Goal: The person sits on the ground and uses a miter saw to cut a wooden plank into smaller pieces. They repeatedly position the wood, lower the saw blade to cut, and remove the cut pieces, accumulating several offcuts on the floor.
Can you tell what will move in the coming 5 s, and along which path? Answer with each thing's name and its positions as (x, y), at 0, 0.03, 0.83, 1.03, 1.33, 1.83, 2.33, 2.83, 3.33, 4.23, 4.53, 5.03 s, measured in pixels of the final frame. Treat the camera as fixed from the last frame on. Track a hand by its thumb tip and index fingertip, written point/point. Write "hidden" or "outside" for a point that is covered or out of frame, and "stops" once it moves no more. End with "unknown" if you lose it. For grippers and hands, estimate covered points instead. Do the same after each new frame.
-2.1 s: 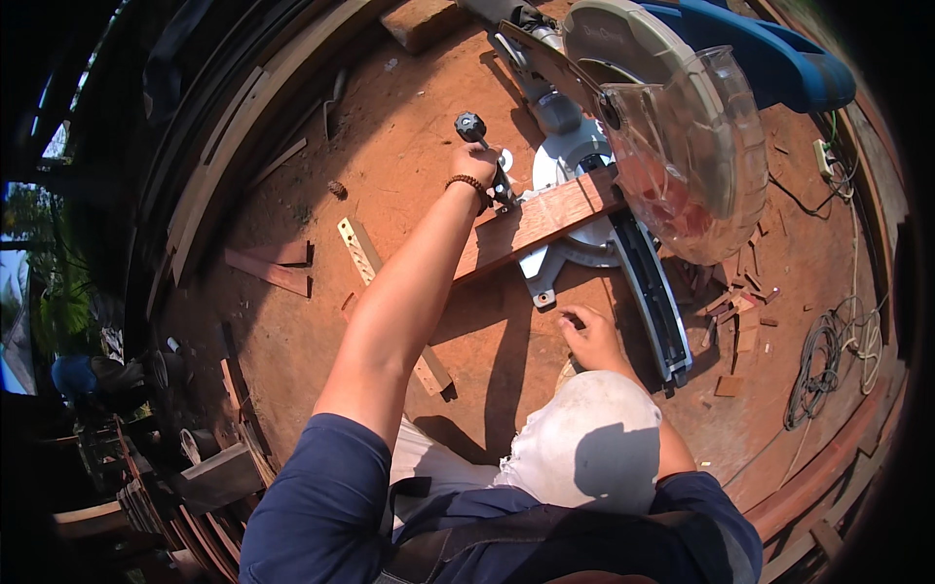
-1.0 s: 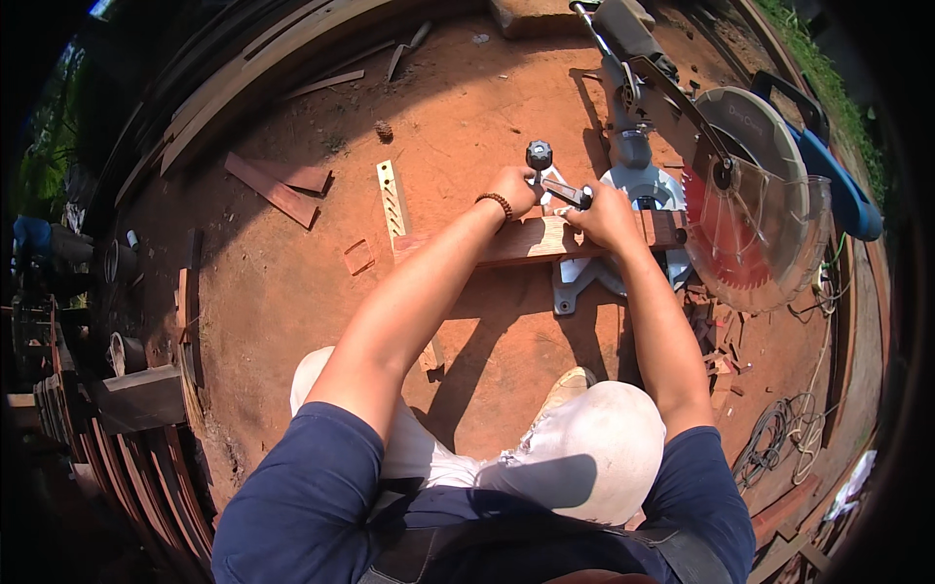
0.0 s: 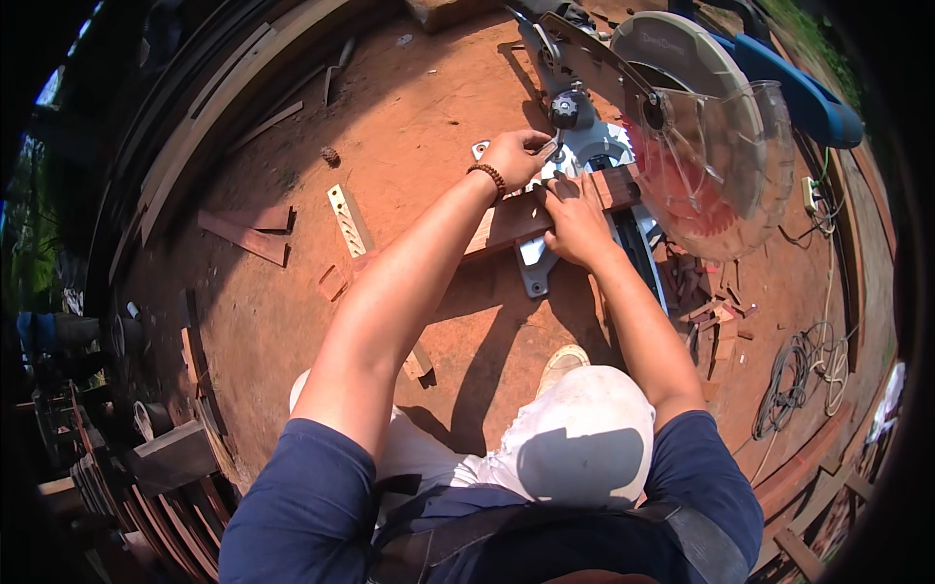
short light reddish wooden plank: (494, 226) (496, 225) (496, 361) (495, 372) (492, 359) (492, 359) (492, 359) (492, 359) (492, 359) (492, 359) (492, 359) (494, 350)
long dark wooden plank with red mark: (617, 187) (617, 187) (617, 187) (503, 217) (511, 218) (514, 217) (514, 217) (511, 220) (511, 218) (511, 215) (512, 217) (518, 219)
hold-down clamp with black knob: (557, 139) (557, 138) (547, 142) (547, 142) (547, 142) (564, 152) (525, 129) stops
left hand: (543, 163)/(548, 143) (543, 163)/(548, 143) (421, 225)/(417, 208) (459, 226)/(449, 198) (507, 218)/(497, 193) (524, 237)/(516, 197) (499, 249)/(491, 196) (488, 254)/(482, 208) (488, 253)/(481, 210) (493, 241)/(474, 191) (475, 242)/(463, 216) (375, 247)/(367, 241)
right hand: (553, 231)/(546, 191) (553, 230)/(546, 192) (552, 359)/(531, 325) (548, 367)/(527, 338) (582, 210)/(581, 183) (573, 150)/(569, 137) (593, 220)/(597, 213) (585, 222)/(583, 230) (584, 220)/(582, 229) (576, 220)/(582, 214) (574, 190)/(575, 170) (542, 356)/(516, 323)

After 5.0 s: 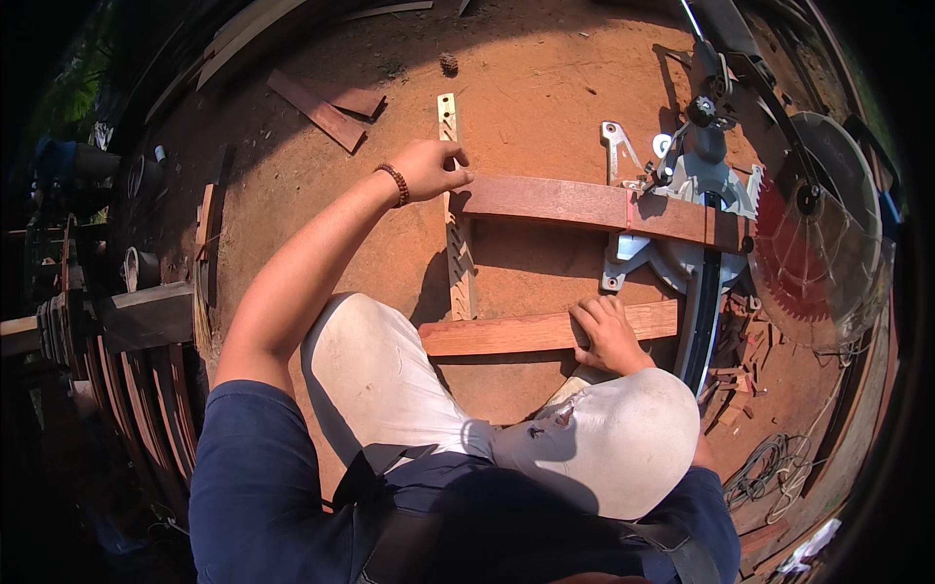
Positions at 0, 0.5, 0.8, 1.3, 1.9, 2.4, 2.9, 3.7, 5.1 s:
short light reddish wooden plank: (552, 330) (548, 202) (557, 198) (539, 199) (590, 204) (591, 204) (595, 202) (599, 202) (577, 196)
long dark wooden plank with red mark: (617, 207) (617, 207) (617, 207) (617, 207) (617, 207) (617, 207) (590, 218) (597, 217) (614, 217)
miter saw with blue handle and red blade: (812, 212) (812, 212) (812, 212) (812, 212) (812, 212) (812, 212) (816, 216) (800, 235) (801, 229)
left hand: (468, 177)/(458, 166) (432, 180)/(440, 186) (477, 184)/(489, 184) (474, 187)/(473, 193) (447, 187)/(446, 190) (436, 187)/(434, 189) (573, 224)/(590, 174) (578, 211)/(601, 186) (590, 208)/(604, 191)
right hand: (582, 352)/(573, 311) (646, 233)/(640, 186) (670, 233)/(660, 187) (663, 231)/(651, 183) (635, 232)/(637, 189) (628, 226)/(633, 187) unknown

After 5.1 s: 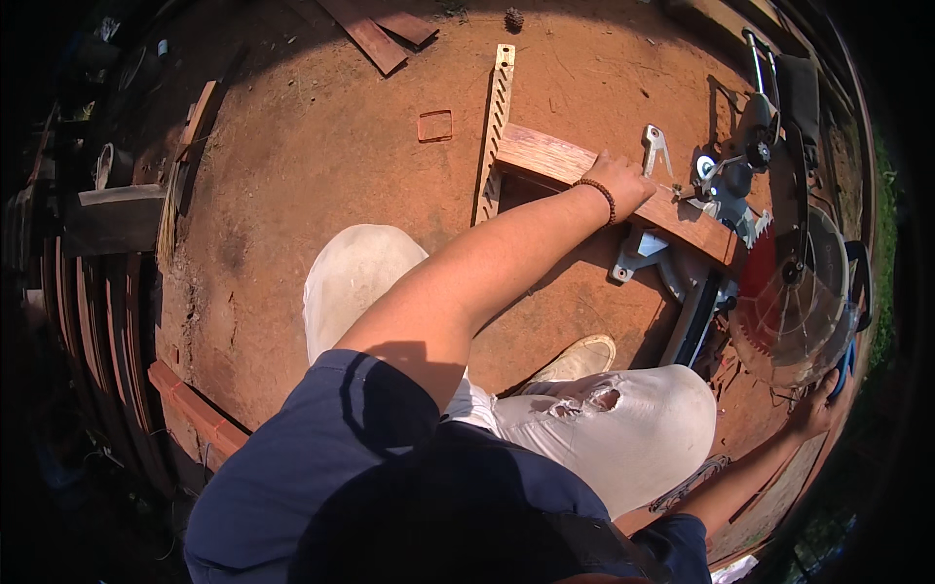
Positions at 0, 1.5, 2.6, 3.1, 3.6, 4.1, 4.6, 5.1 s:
short light reddish wooden plank: (628, 187) (636, 188) (628, 192) (629, 193) (630, 192) (630, 200) (637, 206) (634, 207)
long dark wooden plank with red mark: (628, 216) (604, 192) (622, 215) (624, 216) (624, 215) (735, 254) stops
left hand: (626, 202)/(641, 190) (646, 183)/(645, 174) (604, 194)/(618, 174) (602, 193)/(616, 173) (604, 193)/(616, 173) (597, 183)/(586, 153) (592, 184)/(573, 176) (590, 186)/(572, 177)

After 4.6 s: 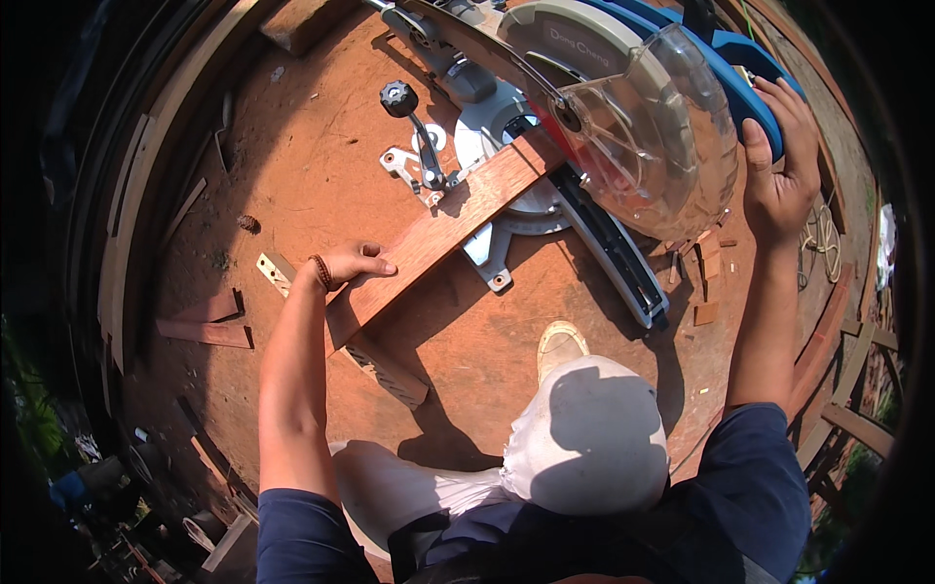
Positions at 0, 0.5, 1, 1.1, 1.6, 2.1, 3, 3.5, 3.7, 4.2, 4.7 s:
short light reddish wooden plank: (446, 223) (444, 227) (443, 226) (443, 226) (441, 225) (448, 223) (422, 221) (416, 240) (422, 239) (416, 244) (421, 234)
long dark wooden plank with red mark: (544, 147) (546, 147) (544, 149) (544, 149) (543, 148) (545, 147) (425, 257) (442, 258) (430, 264) (424, 269) (401, 283)
miter saw with blue handle and red blade: (621, 120) (617, 120) (617, 122) (616, 123) (614, 123) (613, 119) (620, 73) (613, 92) (607, 111) (592, 110) (610, 95)
left hand: (393, 271)/(388, 269) (395, 272)/(388, 272) (394, 269)/(389, 272) (392, 270)/(386, 272) (391, 268)/(388, 269) (401, 264)/(397, 265) (457, 190)/(440, 177) (449, 258)/(417, 208) (432, 266)/(411, 228) (427, 275)/(400, 230) (454, 248)/(435, 215)
right hand: (747, 121)/(757, 93) (746, 118)/(756, 91) (739, 129)/(750, 103) (738, 132)/(749, 106) (737, 132)/(745, 105) (741, 129)/(749, 103) (765, 76)/(770, 60) (754, 100)/(759, 77) (746, 113)/(752, 85) (735, 112)/(740, 83) (755, 93)/(761, 72)

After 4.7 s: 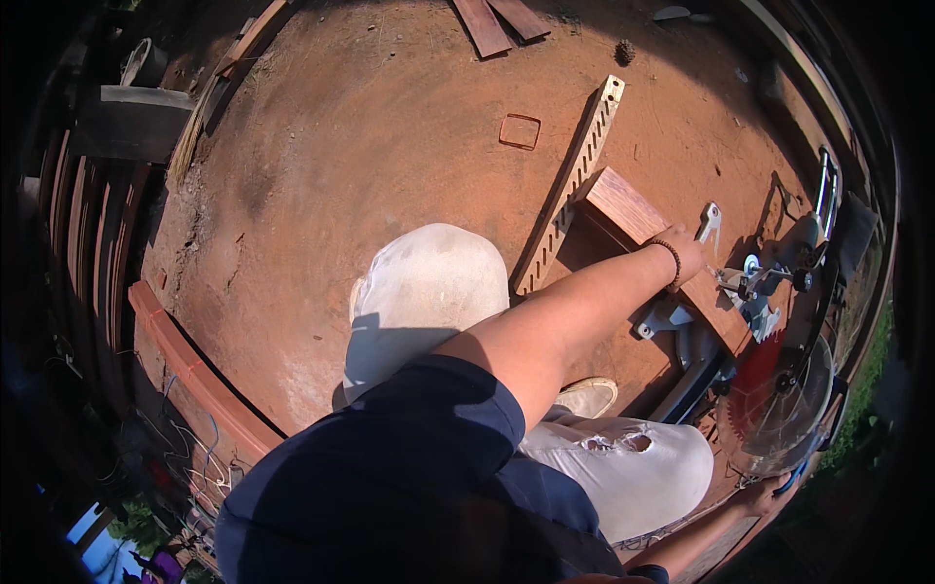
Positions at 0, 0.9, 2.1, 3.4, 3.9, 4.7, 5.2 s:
short light reddish wooden plank: (679, 260) (682, 269) (463, 105) (467, 156) stops
long dark wooden plank with red mark: (628, 241) (685, 294) (703, 293) (692, 285) (685, 301) (663, 308) (659, 305)
miter saw with blue handle and red blade: (782, 391) (784, 404) (781, 407) (812, 397) stops
left hand: (669, 288)/(688, 265) (660, 278)/(687, 249) (412, 157)/(402, 114) (684, 302)/(702, 297) (681, 316)/(696, 308) (630, 273)/(676, 245) (629, 274)/(671, 247)
right hand: (790, 475)/(796, 476) (784, 472)/(793, 473) (780, 472)/(790, 475) (771, 524)/(799, 507) (682, 350)/(679, 343) (689, 359)/(688, 354) (690, 357)/(690, 351)

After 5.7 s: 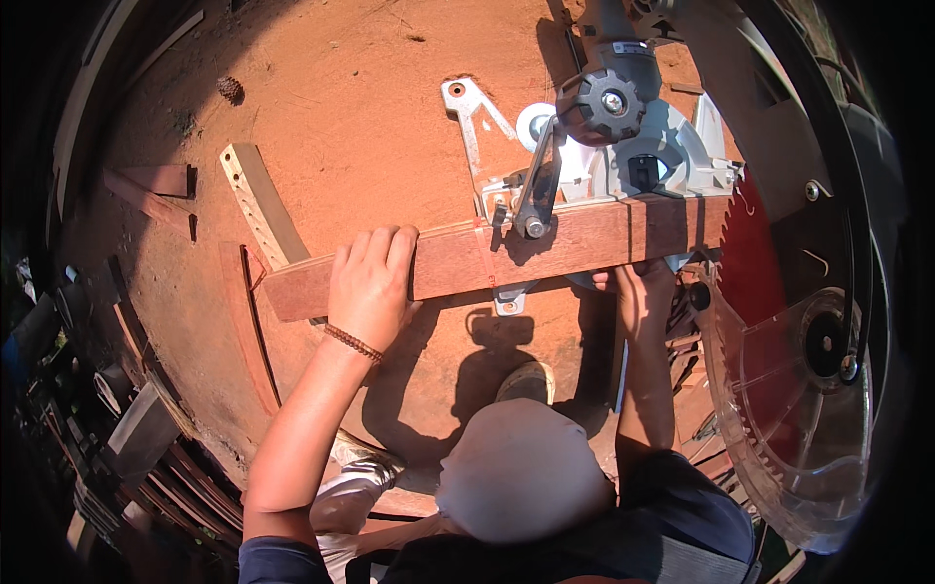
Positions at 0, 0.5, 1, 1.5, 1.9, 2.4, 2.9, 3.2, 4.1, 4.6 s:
short light reddish wooden plank: (245, 331) (243, 324) (260, 326) (326, 345) (430, 253) (449, 208) (504, 153) (531, 148) stops
long dark wooden plank with red mark: (504, 248) (340, 331) stops
left hand: (408, 302)/(411, 232) (264, 342)/(236, 344) (273, 353)/(245, 339) (284, 371)/(264, 321) (406, 291)/(402, 233) (445, 268)/(431, 212) (493, 227)/(487, 196) (494, 207)/(491, 179) (501, 210)/(505, 186) (498, 207)/(504, 187)
right hand: (616, 253)/(613, 244) (565, 287)/(566, 281) (494, 327)/(496, 315) (521, 336)/(516, 289) (632, 243)/(629, 226) (656, 213)/(656, 198) (703, 181)/(695, 172) (718, 185)/(709, 176) (719, 192)/(706, 183) (714, 193)/(705, 183)

